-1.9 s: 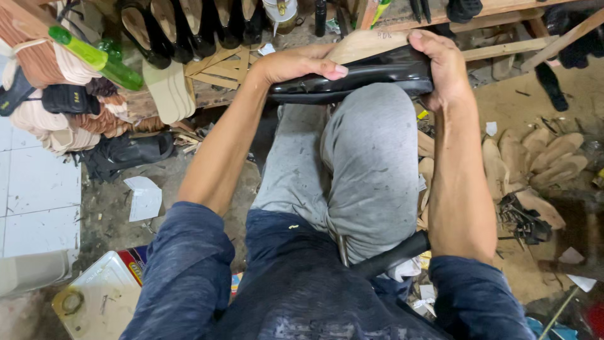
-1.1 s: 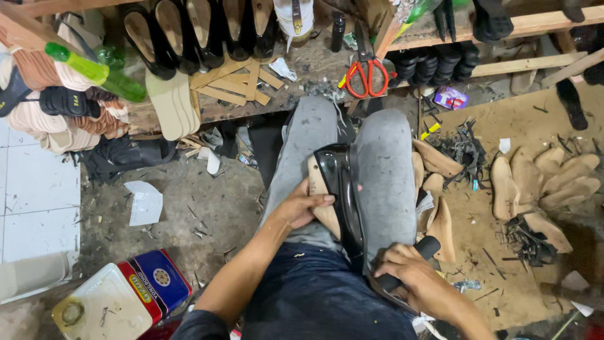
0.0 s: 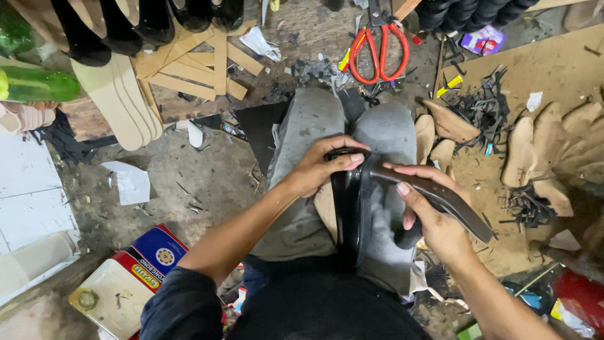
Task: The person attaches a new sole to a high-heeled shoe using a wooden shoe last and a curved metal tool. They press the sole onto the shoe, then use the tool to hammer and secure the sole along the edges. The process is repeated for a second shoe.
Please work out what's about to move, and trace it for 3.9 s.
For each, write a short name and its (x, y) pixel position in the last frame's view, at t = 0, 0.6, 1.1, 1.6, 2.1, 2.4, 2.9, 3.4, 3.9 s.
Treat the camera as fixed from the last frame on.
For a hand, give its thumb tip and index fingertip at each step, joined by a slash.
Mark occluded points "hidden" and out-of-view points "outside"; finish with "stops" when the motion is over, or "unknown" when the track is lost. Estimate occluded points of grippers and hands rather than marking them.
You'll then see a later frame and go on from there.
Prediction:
black glossy shoe on wooden last: (345, 206) (349, 204) (352, 204) (379, 230) (371, 261) (366, 268) (331, 242) (348, 215) (352, 198)
curved metal hammer with black handle: (427, 196) (428, 192) (445, 163) (475, 292) (465, 300) (430, 301) (412, 312) (423, 301) (423, 285)
left hand: (361, 160)/(368, 153) (355, 142)/(367, 147) (357, 141)/(366, 146) (370, 222)/(377, 203) (377, 245)/(380, 241) (372, 255)/(375, 250) (302, 228)/(297, 184) (336, 231)/(356, 225) (346, 225)/(355, 212)
right hand: (400, 187)/(396, 172) (402, 181)/(397, 165) (401, 164)/(398, 149) (466, 263)/(458, 229) (434, 276)/(430, 249) (435, 269)/(423, 245) (395, 291)/(382, 266) (414, 280)/(402, 263) (401, 272)/(398, 256)

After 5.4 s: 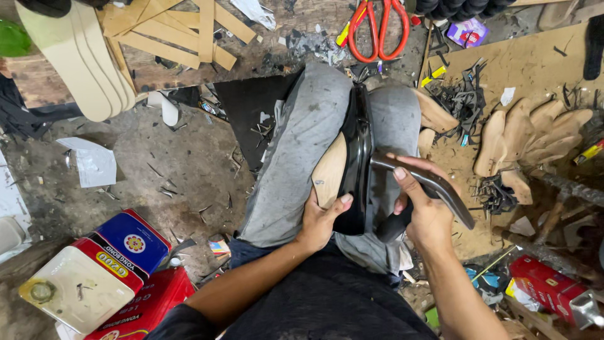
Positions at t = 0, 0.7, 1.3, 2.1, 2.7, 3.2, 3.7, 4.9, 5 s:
black glossy shoe on wooden last: (349, 162) (351, 163) (345, 164) (370, 134) (369, 139) (373, 140) (369, 134) (371, 139) (373, 139)
curved metal hammer with black handle: (420, 187) (432, 145) (440, 131) outside (453, 227) (521, 304) (446, 210) (463, 223) (445, 208)
left hand: (345, 200)/(335, 178) (347, 197)/(339, 178) (342, 193)/(337, 172) (298, 92)/(307, 99) (307, 101)/(318, 98) (298, 109)/(311, 101) (303, 105)/(313, 101) (302, 109)/(312, 103) (300, 107)/(308, 103)
right hand: (397, 171)/(399, 161) (392, 137)/(396, 124) (389, 135)/(400, 127) outside (421, 227)/(412, 214) (468, 295)/(460, 257) (449, 215)/(440, 205) (433, 213)/(418, 214) (440, 213)/(425, 215)

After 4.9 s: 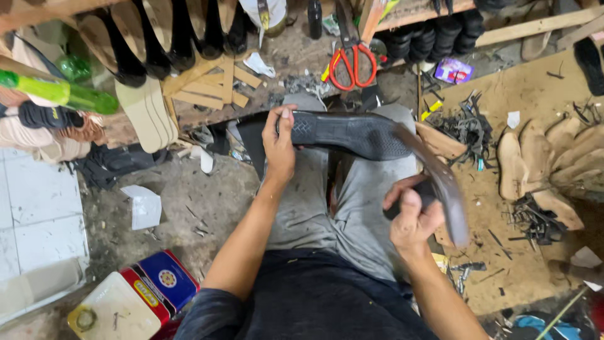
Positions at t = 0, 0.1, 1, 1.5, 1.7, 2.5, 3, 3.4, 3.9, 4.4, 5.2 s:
black glossy shoe on wooden last: (347, 133) (349, 133) (345, 120) (335, 121) (330, 122) (338, 131) (350, 119) (346, 116) (340, 118) (354, 122) (357, 125)
curved metal hammer with black handle: (432, 187) (412, 175) (445, 137) (420, 114) (392, 116) (431, 159) (435, 154) (403, 141) (362, 131) (380, 151) (463, 162)
left hand: (287, 113)/(297, 111) (285, 111)/(293, 111) (295, 89)/(302, 96) (294, 96)/(298, 101) (300, 100)/(302, 102) (292, 101)/(300, 107) (307, 87)/(310, 95) (312, 85)/(314, 93) (306, 93)/(312, 99) (295, 98)/(310, 103) (293, 100)/(307, 105)
right hand: (402, 181)/(394, 187) (407, 178)/(399, 186) (409, 135)/(411, 119) (383, 120)/(380, 103) (359, 113)/(358, 100) (390, 158)/(391, 143) (402, 149)/(400, 134) (371, 136)/(373, 119) (328, 128)/(347, 118) (360, 159)/(367, 158) (427, 167)/(427, 176)

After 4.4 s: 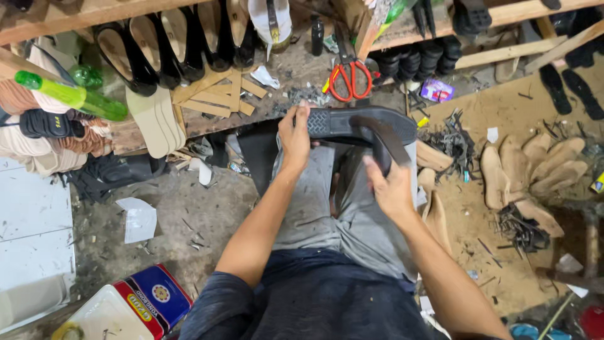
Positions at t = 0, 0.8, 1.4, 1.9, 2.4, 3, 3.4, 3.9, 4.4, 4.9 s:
black glossy shoe on wooden last: (357, 127) (359, 129) (360, 125) (360, 127) (356, 128) (354, 127) (356, 132) (355, 130) (353, 143) (355, 146)
curved metal hammer with black handle: (383, 149) (460, 156) (467, 154) (373, 144) (394, 174) (392, 149) (467, 181) (446, 173) (411, 244) (393, 272)
left hand: (303, 104)/(316, 109) (301, 106)/(313, 112) (300, 100)/(318, 107) (304, 99)/(315, 105) (285, 99)/(313, 103) (287, 98)/(312, 104) (289, 101)/(312, 108) (290, 100)/(312, 105) (284, 112)/(307, 110) (281, 111)/(315, 116)
right hand: (365, 156)/(371, 156) (426, 162)/(425, 172) (445, 168)/(445, 174) (358, 158)/(360, 156) (349, 168)/(352, 159) (373, 163)/(377, 163) (431, 177)/(427, 183) (425, 185)/(426, 192) (426, 240)/(419, 240) (412, 205)/(412, 215)

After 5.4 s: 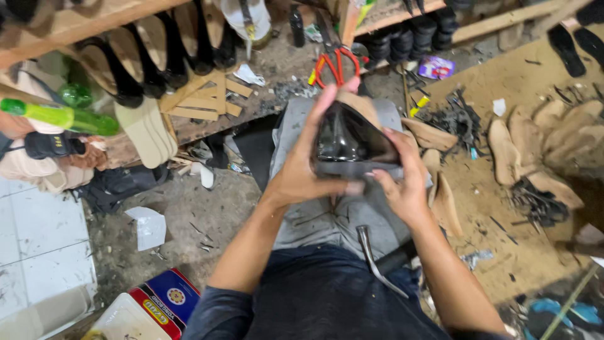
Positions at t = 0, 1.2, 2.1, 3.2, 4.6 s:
black glossy shoe on wooden last: (351, 140) (402, 127) (391, 131) (370, 147) (345, 202)
left hand: (353, 179)/(338, 96) (291, 130)/(296, 110) (289, 129)/(300, 126) (310, 134)/(315, 113) (297, 153)/(309, 151)
right hand: (368, 168)/(386, 128) (473, 139)/(466, 116) (492, 132)/(456, 114) (441, 155)/(412, 138) (358, 242)/(359, 204)

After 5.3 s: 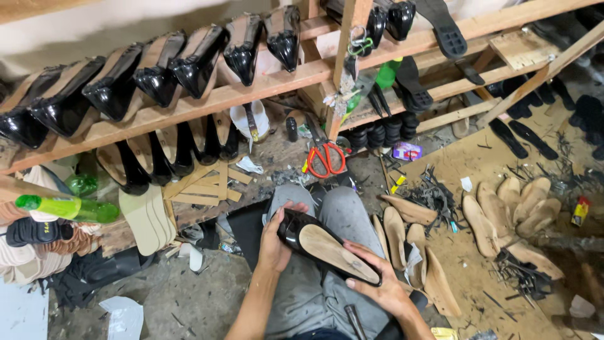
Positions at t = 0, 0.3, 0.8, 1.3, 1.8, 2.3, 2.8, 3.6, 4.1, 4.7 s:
black glossy shoe on wooden last: (328, 249) (329, 243) (323, 247) (330, 269) (366, 247) (315, 217) (291, 222) (146, 200) (118, 163) (111, 172)
left hand: (280, 209)/(293, 202) (278, 208)/(292, 204) (275, 210)/(287, 204) (278, 219)/(293, 217) (281, 250)/(278, 235) (300, 240)/(283, 216) (305, 250)/(270, 220) (154, 214)/(144, 201) (86, 150)/(87, 148) (208, 221)/(196, 210)
right hand: (351, 285)/(347, 248) (350, 277)/(348, 242) (344, 281)/(344, 244) (349, 307)/(351, 265) (389, 288)/(383, 262) (329, 260)/(339, 225) (308, 268)/(318, 230) (340, 231)/(344, 202) (335, 227)/(334, 205) (337, 229)/(333, 214)

